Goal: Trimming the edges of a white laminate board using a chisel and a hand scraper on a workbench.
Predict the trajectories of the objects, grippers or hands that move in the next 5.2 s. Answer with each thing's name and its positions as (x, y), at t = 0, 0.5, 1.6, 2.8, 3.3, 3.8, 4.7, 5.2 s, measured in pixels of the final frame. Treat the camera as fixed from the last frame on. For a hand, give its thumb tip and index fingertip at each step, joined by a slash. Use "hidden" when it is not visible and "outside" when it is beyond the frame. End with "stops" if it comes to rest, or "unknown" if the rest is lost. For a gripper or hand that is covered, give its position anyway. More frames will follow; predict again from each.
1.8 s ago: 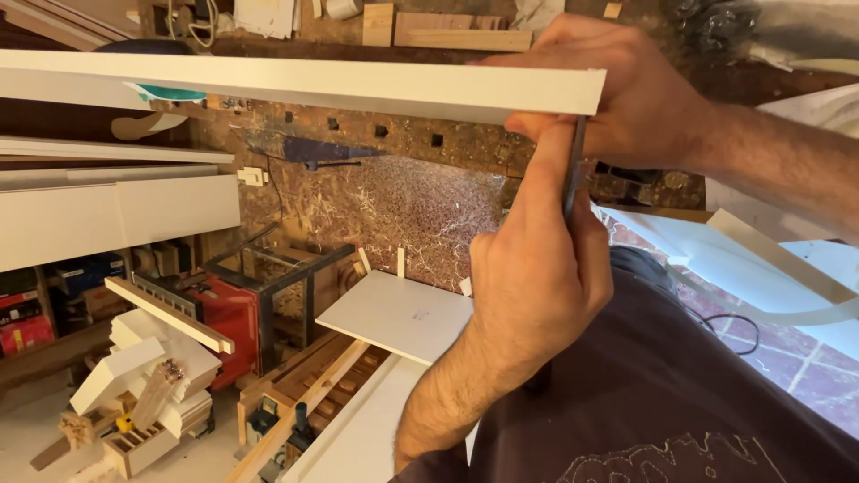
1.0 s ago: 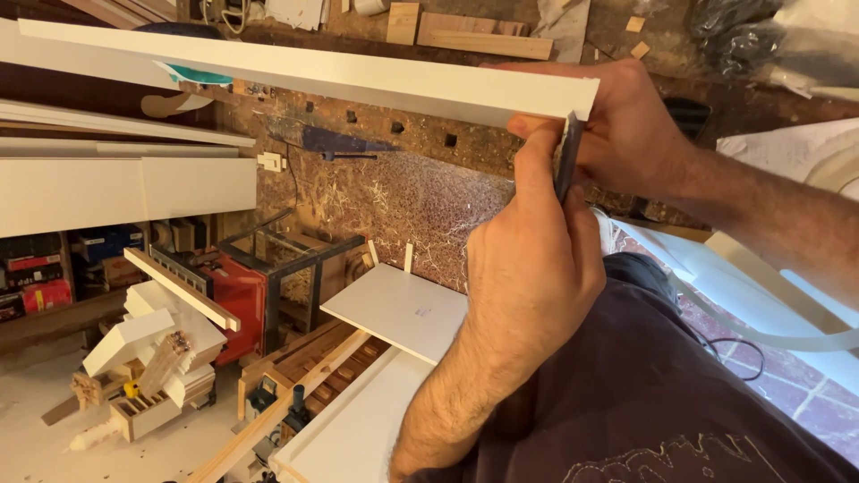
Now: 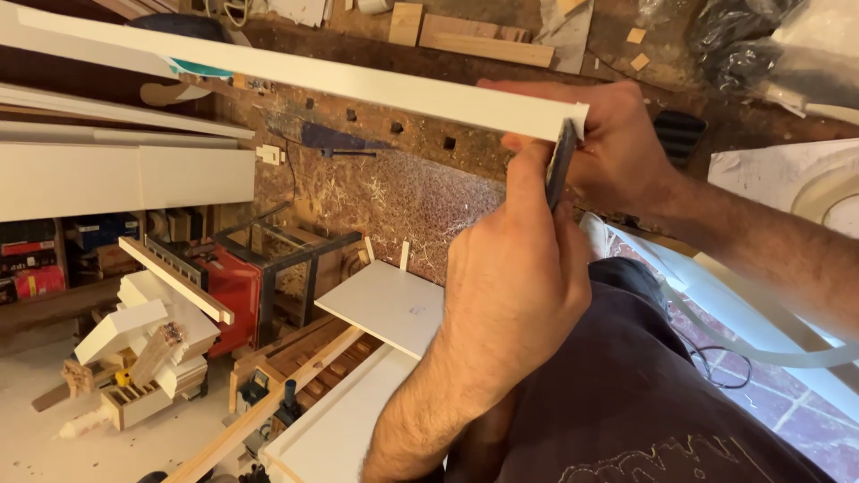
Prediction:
white laminate board: (309, 78) (287, 81) (255, 80) hidden hidden (67, 59) outside outside
wide chisel with wooden handle: (550, 212) (544, 218) (485, 234) (180, 254) (54, 222) outside outside (3, 32)
left hand: (568, 219)/(543, 149) (561, 211)/(518, 135) (505, 243)/(496, 73) (180, 245)/(188, 241) (49, 212)/(59, 210) outside outside (8, 30)/(10, 19)
right hand: (508, 139)/(494, 88) (501, 141)/(493, 92) (611, 91)/(609, 62) unknown

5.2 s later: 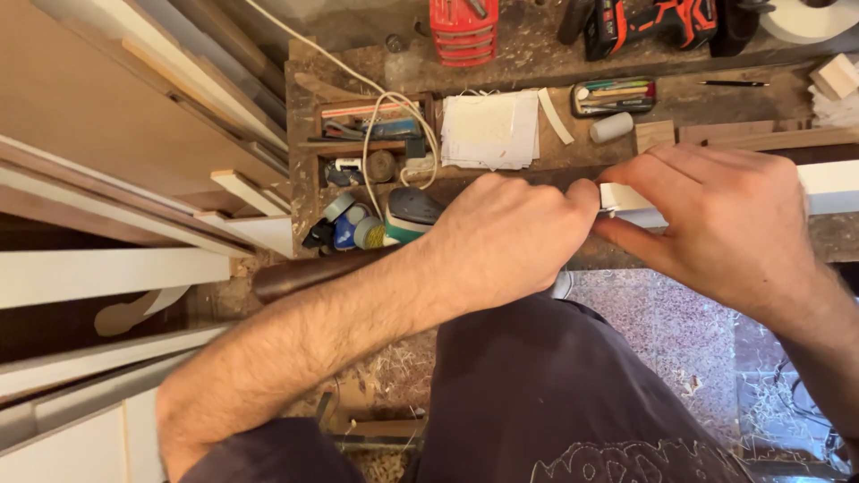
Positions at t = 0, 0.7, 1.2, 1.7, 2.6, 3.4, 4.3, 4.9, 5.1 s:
white laminate board: (825, 188) (845, 190) (625, 201) (624, 206) (626, 192) (635, 190) (616, 199) (604, 212) (598, 212)
wide chisel with wooden handle: (483, 241) (465, 255) (537, 305) (537, 298) (576, 284) (573, 282) (601, 263) (593, 276) (590, 274)
left hand: (547, 229)/(565, 206) (562, 220)/(567, 204) (565, 211)/(588, 262) (563, 206)/(581, 271) (572, 184)/(598, 273) (572, 174)/(599, 263) (616, 247)/(579, 264) (434, 294)/(517, 280) (640, 381)/(655, 339)
right hand: (587, 210)/(617, 182) (598, 218)/(626, 179) (586, 277)/(604, 183) (593, 272)/(597, 186) (585, 233)/(603, 173) (588, 224)/(609, 171) (619, 277)/(624, 237) (649, 243)/(614, 112) (649, 236)/(618, 111)

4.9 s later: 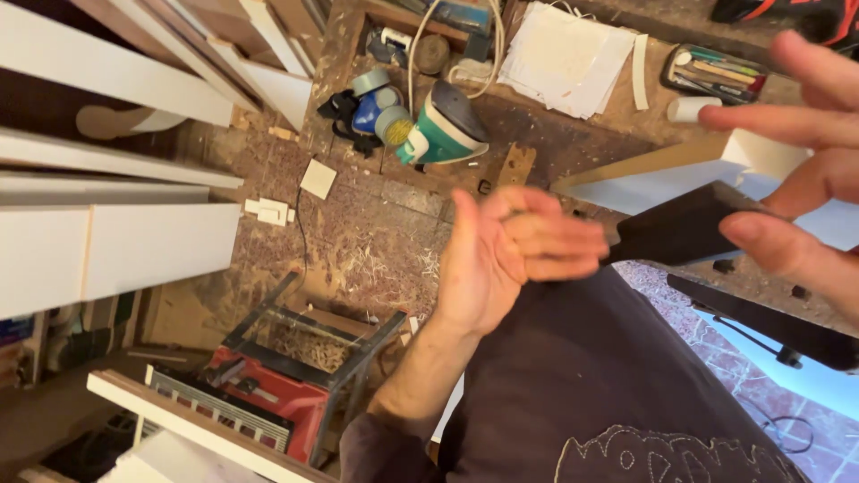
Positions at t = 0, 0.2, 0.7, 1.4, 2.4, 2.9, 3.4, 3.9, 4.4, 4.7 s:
white laminate board: (698, 168) (690, 165) (765, 159) outside (822, 206) (824, 221) (821, 218) outside outside outside
wide chisel with wooden handle: (644, 237) (641, 234) (650, 234) (645, 203) (732, 225) (786, 249) (837, 225) outside outside outside
left hand: (458, 193)/(558, 210) (636, 361)/(671, 327) (693, 275)/(721, 251) (800, 188)/(828, 156) (833, 216)/outside outside outside outside outside outside
right hand: (731, 222)/(790, 37) (737, 213)/(794, 40) (764, 223)/(786, 229) (779, 248)/outside (785, 232)/(849, 172) outside outside outside outside outside

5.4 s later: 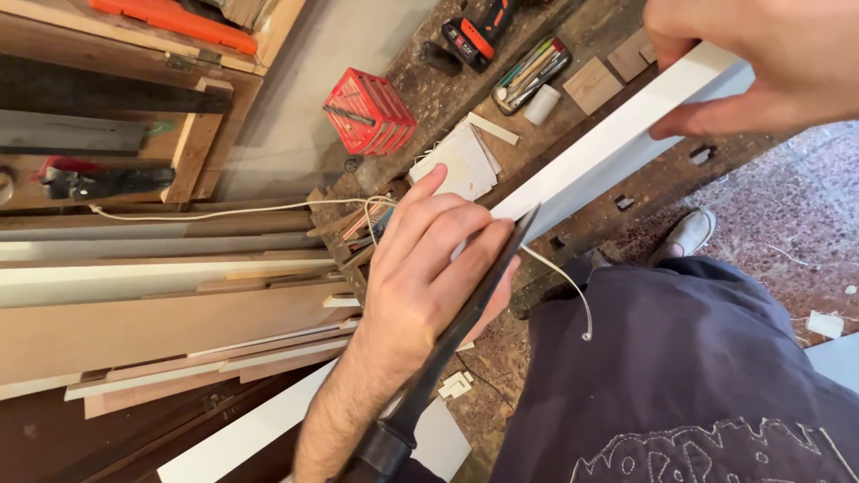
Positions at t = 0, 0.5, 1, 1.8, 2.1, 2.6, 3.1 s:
white laminate board: (611, 154) (618, 147) (643, 153) (678, 95) (697, 78) (768, 13) outside
wide chisel with wooden handle: (446, 343) (509, 324) (561, 292) (590, 263) (602, 234) (774, 127) (778, 79)
left hand: (515, 251)/(504, 227) (581, 215)/(574, 191) (646, 178)/(640, 151) (648, 160)/(645, 118) (671, 125)/(669, 91) outside outside
right hand: (666, 132)/(698, 64) (650, 147)/(674, 89) (665, 141)/(681, 77) (759, 52)/outside (777, 49)/outside (817, 36)/outside outside

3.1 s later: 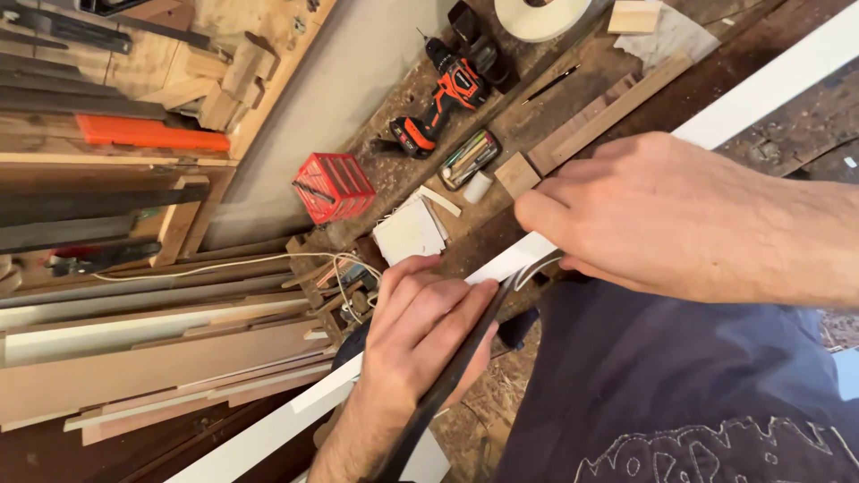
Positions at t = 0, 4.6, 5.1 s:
wide chisel with wooden handle: (436, 396) (786, 216) outside
left hand: (493, 320)/(491, 289) outside/(828, 80) outside

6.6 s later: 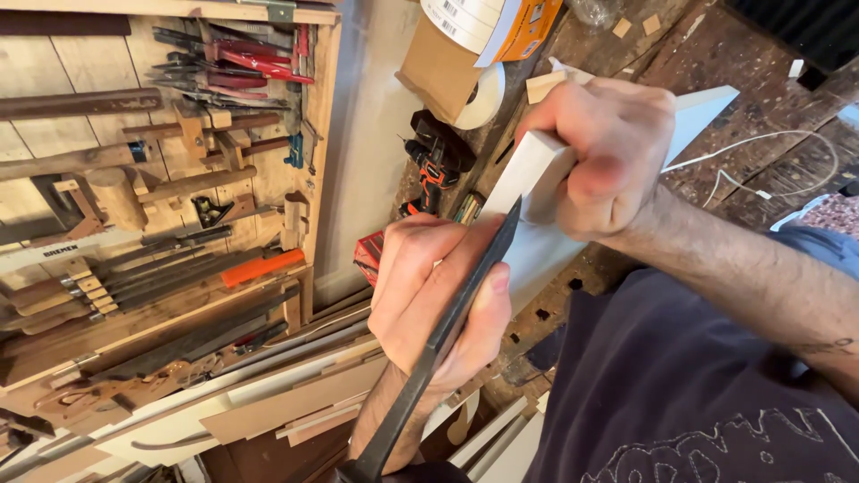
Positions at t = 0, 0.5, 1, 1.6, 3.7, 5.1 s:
white laminate board: (537, 255) (549, 238) (542, 257) (544, 259) (532, 237) (372, 397)
wide chisel with wooden handle: (432, 352) (451, 319) (439, 321) (435, 322) (329, 428) (347, 409)
left hand: (498, 274)/(501, 233) (517, 237)/(516, 200) (508, 231)/(512, 206) (507, 243)/(507, 211) (365, 405)/(384, 363) (364, 416)/(374, 382)
right hand: (602, 189)/(534, 150) (606, 179)/(531, 142) (586, 186)/(525, 150) (579, 185)/(525, 148) (736, 110)/(722, 82) (823, 255)/(828, 229)

